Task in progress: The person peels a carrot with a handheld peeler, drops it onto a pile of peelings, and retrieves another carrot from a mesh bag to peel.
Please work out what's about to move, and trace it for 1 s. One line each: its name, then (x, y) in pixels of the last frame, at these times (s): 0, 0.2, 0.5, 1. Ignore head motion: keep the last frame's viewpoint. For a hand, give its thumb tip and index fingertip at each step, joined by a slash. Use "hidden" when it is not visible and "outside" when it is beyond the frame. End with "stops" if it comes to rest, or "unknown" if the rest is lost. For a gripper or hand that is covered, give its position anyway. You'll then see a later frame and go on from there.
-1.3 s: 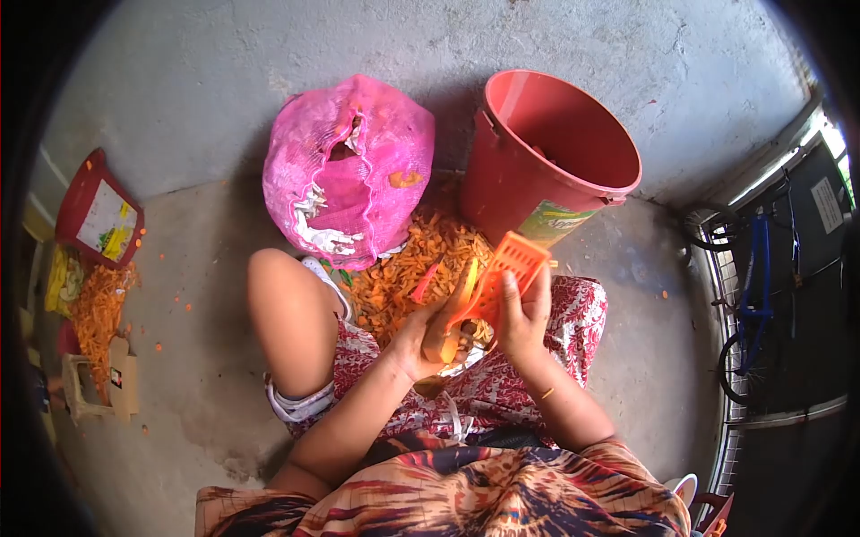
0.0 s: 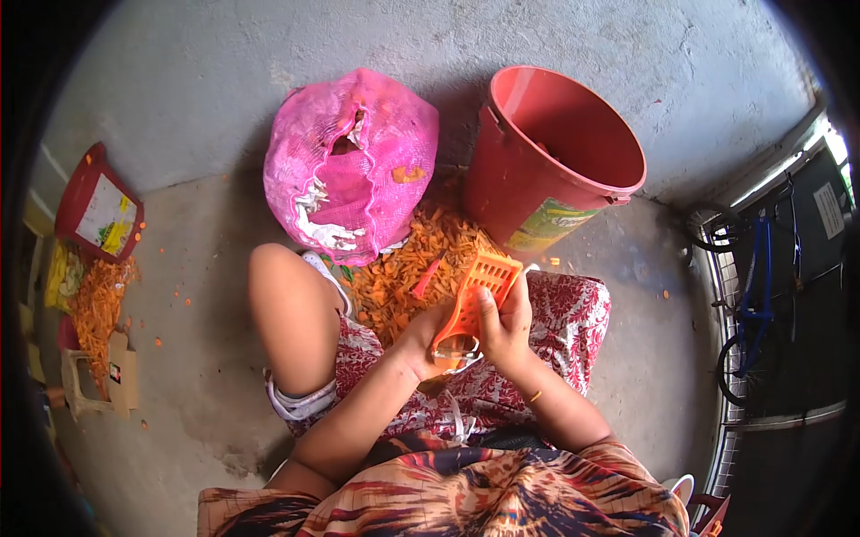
orange plastic peeler: (477, 303) (530, 241) (513, 266) (482, 301)
left hand: (457, 299)/(480, 307) (451, 303)/(474, 324) (447, 303)/(475, 318) (457, 305)/(479, 313)
right hand: (483, 284)/(493, 268) (542, 231)/(544, 229) (523, 253)/(535, 231) (492, 283)/(500, 262)

